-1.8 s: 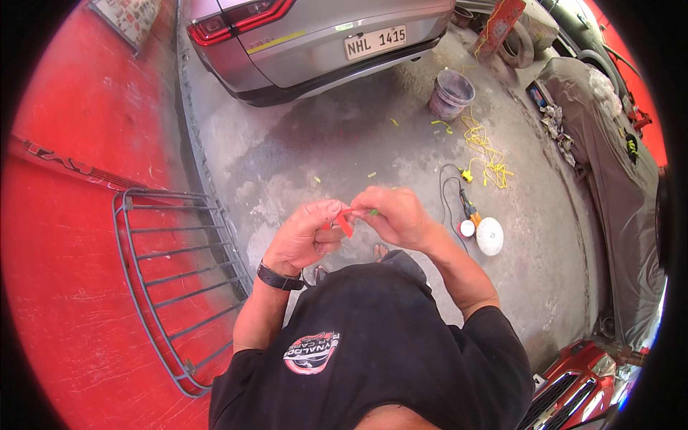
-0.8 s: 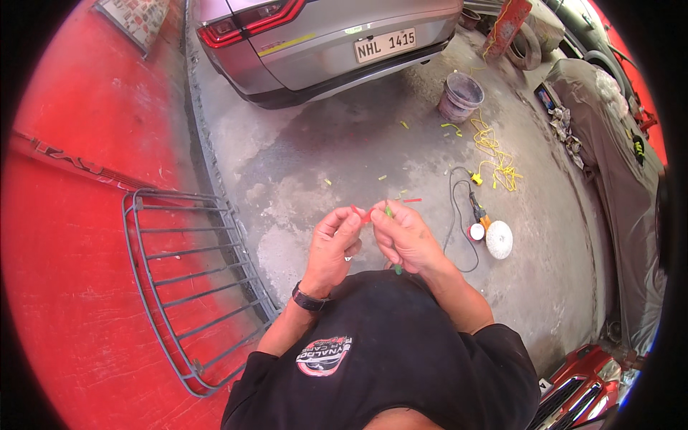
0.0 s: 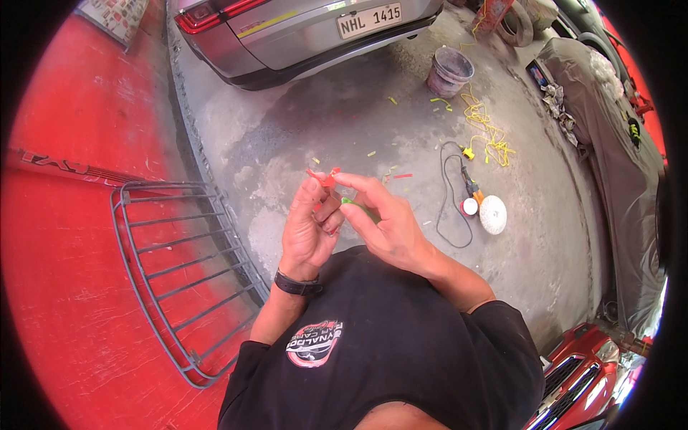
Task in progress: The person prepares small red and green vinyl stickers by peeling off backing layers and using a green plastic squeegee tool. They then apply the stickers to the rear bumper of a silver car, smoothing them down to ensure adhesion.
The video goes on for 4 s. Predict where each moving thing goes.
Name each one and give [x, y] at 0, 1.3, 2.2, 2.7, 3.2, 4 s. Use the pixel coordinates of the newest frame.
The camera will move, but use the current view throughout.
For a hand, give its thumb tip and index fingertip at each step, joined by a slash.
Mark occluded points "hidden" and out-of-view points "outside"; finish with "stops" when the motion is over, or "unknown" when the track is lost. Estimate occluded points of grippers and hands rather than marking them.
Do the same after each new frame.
green-handled cutter tool: [347, 201] [343, 195] [343, 194] [343, 194] [343, 194] [349, 186]
right hand: [349, 209]/[341, 176] [346, 203]/[335, 175] [347, 201]/[336, 175] [347, 200]/[336, 175] [347, 199]/[336, 176] [348, 192]/[337, 175]

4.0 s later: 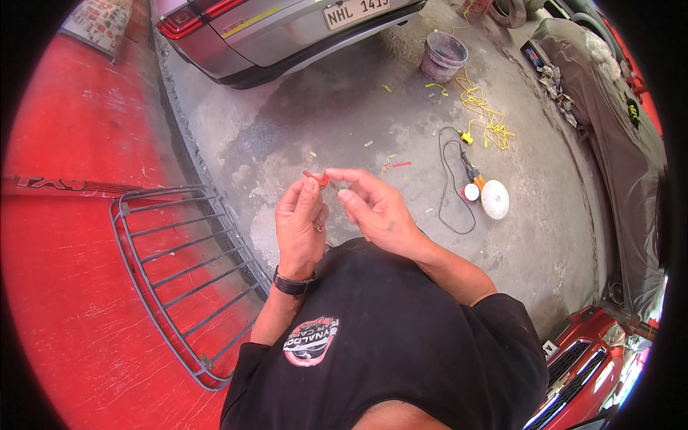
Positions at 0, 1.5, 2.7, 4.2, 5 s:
small chrome V emblem with red backing: [318, 178] [314, 176] [245, 218] [223, 230] [213, 232]
green-handled cutter tool: [343, 188] [333, 189] [260, 228] [238, 239] [231, 242]
left hand: [307, 185]/[318, 178] [304, 179]/[315, 174] [241, 223]/[248, 215] [216, 235]/[224, 228] [207, 238]/[216, 228]
right hand: [343, 195]/[330, 178] [336, 196]/[322, 174] [264, 233]/[252, 217] [243, 242]/[230, 229] [236, 246]/[219, 228]

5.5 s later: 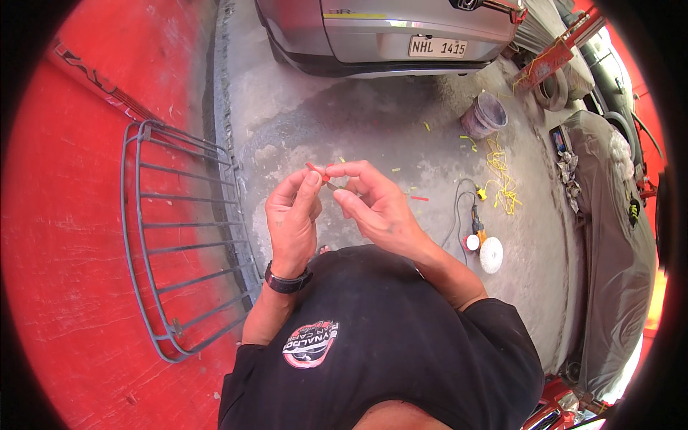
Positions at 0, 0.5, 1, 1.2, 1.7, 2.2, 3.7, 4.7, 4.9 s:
small chrome V emblem with red backing: [320, 173] [322, 172] [322, 173] [322, 174] [331, 176] [339, 177] [394, 184] stops
green-handled cutter tool: [337, 189] [336, 187] [334, 189] [335, 189] [347, 191] [420, 184] [418, 197] [410, 192] [409, 189]
left hand: [311, 178]/[319, 170] [312, 177]/[320, 170] [314, 180]/[319, 175] [317, 182]/[318, 176] [324, 185]/[328, 177] [323, 182]/[337, 177] [377, 179]/[389, 186] [382, 186]/[388, 181] [382, 185]/[387, 186]
right hand: [339, 195]/[330, 173] [339, 193]/[331, 172] [338, 193]/[329, 173] [339, 196]/[330, 178] [351, 196]/[339, 184] [412, 155]/[400, 145] [417, 200]/[409, 185] [409, 197]/[399, 183] [407, 196]/[397, 180]

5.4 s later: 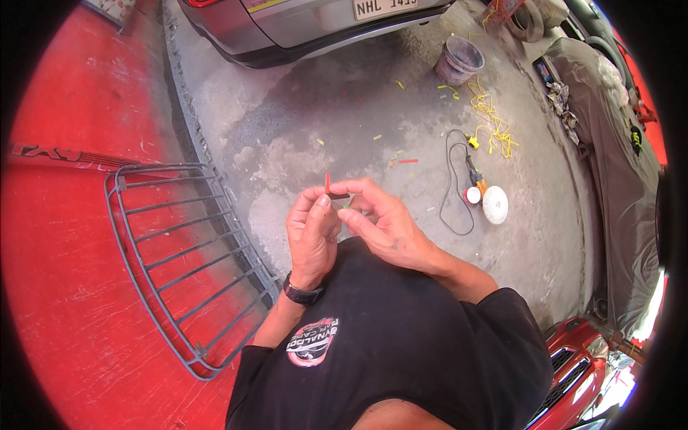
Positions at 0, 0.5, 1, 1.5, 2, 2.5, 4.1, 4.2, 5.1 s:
small chrome V emblem with red backing: [331, 190] [336, 191] [330, 190] [330, 193] [331, 191] [333, 189] [335, 201] [336, 199] [346, 201]
green-handled cutter tool: [346, 206] [346, 205] [345, 202] [342, 205] hidden hidden [373, 209] stops
left hand: [321, 198]/[328, 192] [325, 197]/[324, 186] [322, 200]/[317, 187] [323, 201]/[319, 190] [322, 201]/[320, 192] [325, 196]/[322, 187] [332, 207]/[327, 200] [333, 207]/[328, 200] [342, 210]/[339, 202]
right hand: [348, 213]/[336, 192] [347, 211]/[338, 192] [345, 208]/[338, 187] [343, 210]/[337, 191] [344, 204]/[336, 191] [344, 203]/[338, 185] [350, 209]/[350, 198] [351, 209]/[351, 200] [356, 208]/[357, 202]

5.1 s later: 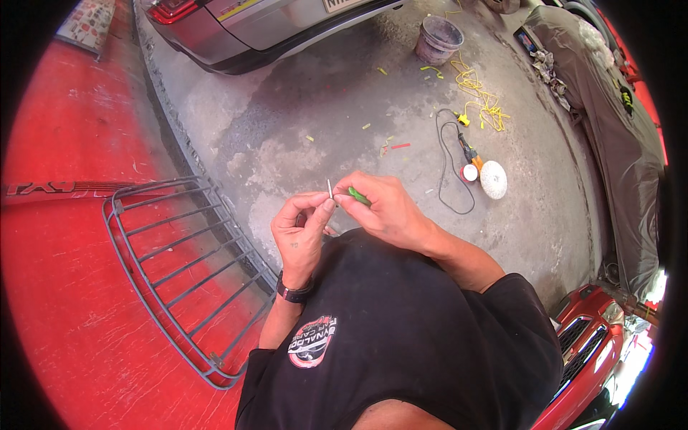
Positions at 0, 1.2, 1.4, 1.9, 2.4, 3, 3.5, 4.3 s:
small chrome V emblem with red backing: [331, 192] [321, 190] [321, 190] [325, 193] [329, 193] [338, 193] [334, 203] [302, 204]
green-handled cutter tool: [359, 197] [333, 201] [333, 200] [349, 199] [365, 198] [362, 198] [390, 152] hidden
left hand: [329, 203]/[324, 195] [314, 200]/[310, 193] [314, 200]/[310, 193] [320, 203]/[315, 195] [331, 205]/[323, 199] [337, 206]/[332, 200] [324, 211]/[321, 203] [297, 210]/[292, 204]
right hand: [342, 199]/[342, 192] [341, 207]/[332, 192] [340, 205]/[329, 190] [341, 200]/[330, 190] [344, 200]/[343, 191] [350, 202]/[351, 194] [380, 150]/[380, 152] [427, 235]/[424, 240]

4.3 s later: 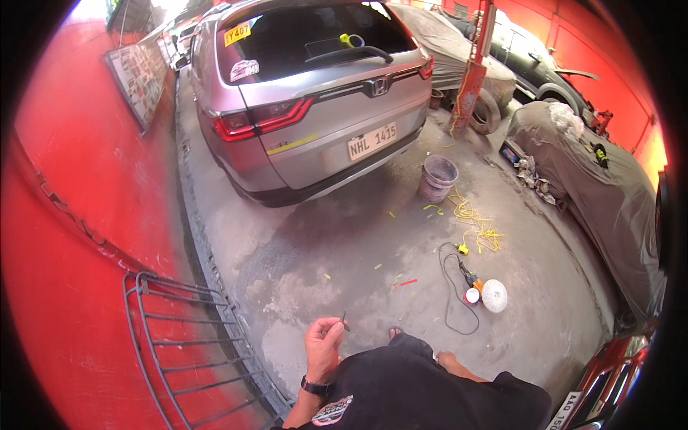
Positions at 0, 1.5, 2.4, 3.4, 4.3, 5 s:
small chrome V emblem with red backing: [344, 321] [333, 333] [379, 270] hidden [394, 217] [347, 168]
green-handled cutter tool: hidden [428, 343] [396, 269] [426, 234] [420, 210] [366, 161]
left hand: [340, 326]/[336, 321] [331, 339]/[326, 333] [376, 283]/[378, 268] [402, 249]/[412, 236] [393, 224]/[386, 211] [340, 169]/[339, 169]
right hand: [438, 354]/[435, 358] [416, 333]/[419, 341] [379, 270]/[384, 278] [411, 235]/[411, 242] [402, 209]/[403, 214] [351, 165]/[352, 166]

